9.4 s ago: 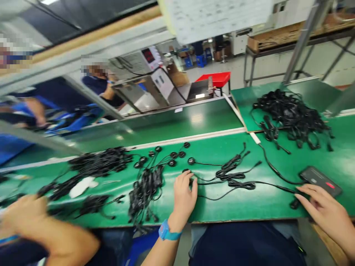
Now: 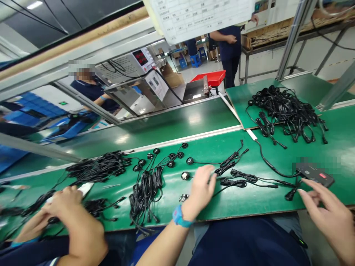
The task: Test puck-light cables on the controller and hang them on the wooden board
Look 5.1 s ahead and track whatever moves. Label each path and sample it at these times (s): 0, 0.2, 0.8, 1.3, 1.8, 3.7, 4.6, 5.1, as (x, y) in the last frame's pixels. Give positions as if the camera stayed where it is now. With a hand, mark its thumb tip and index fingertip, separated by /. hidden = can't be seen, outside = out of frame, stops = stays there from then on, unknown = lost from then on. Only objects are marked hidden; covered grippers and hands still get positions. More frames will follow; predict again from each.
black puck-light cable: (244, 176) (239, 174) (256, 182) stops
black puck-light cable: (225, 168) (225, 168) (225, 165) (237, 168) (238, 170) (240, 169) (234, 170) (241, 170)
small white square piece: (185, 176) (185, 176) (185, 176) (185, 176) (185, 176) (185, 176) (197, 173) (197, 172)
left hand: (214, 176)/(215, 169) (269, 193)/(270, 183) (250, 161)/(250, 157) (274, 182)/(269, 181) (280, 183)/(274, 185) unknown
right hand: (303, 193)/(307, 181) (285, 188)/(283, 182) (291, 184)/(285, 180) (289, 184)/(283, 179) (290, 185)/(281, 180) unknown

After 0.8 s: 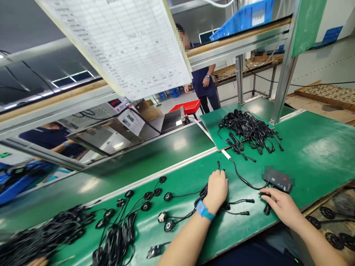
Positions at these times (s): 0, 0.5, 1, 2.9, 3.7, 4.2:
black puck-light cable: (204, 192) (217, 191) (220, 193) (224, 190) (219, 193) (226, 191)
small white square piece: (162, 217) (162, 217) (162, 217) (162, 217) (175, 209) (176, 208)
left hand: (226, 181)/(226, 177) (250, 197)/(246, 198) (254, 197)/(251, 201) unknown

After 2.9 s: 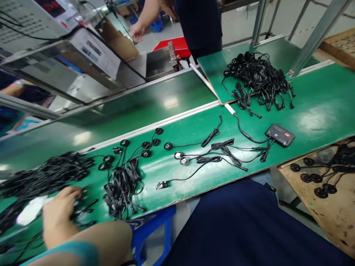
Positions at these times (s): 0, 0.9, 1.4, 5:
small white square piece: (178, 155) (175, 157) (179, 157) (187, 131)

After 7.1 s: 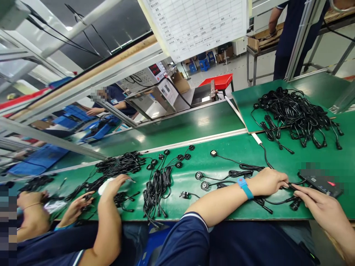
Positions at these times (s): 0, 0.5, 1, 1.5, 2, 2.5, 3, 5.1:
black puck-light cable: (251, 168) (251, 168) (243, 168) (249, 170) (249, 170) (249, 170) (250, 170) (259, 171)
small white square piece: (214, 153) (214, 153) (215, 153) (214, 154) (215, 155) (214, 155) (215, 154) (220, 157)
left hand: (288, 186)/(286, 186) (289, 187)/(288, 185) (217, 158)/(214, 151) (217, 158)/(213, 154) (217, 159)/(213, 154) (217, 159)/(213, 154) (217, 159)/(213, 154) (266, 187)/(269, 178)
right hand: (298, 194)/(293, 188) (295, 192)/(290, 186) (328, 205)/(333, 199) (327, 203)/(328, 196) (329, 203)/(328, 197) (329, 203)/(328, 196) (330, 204)/(328, 196) (320, 199)/(318, 192)

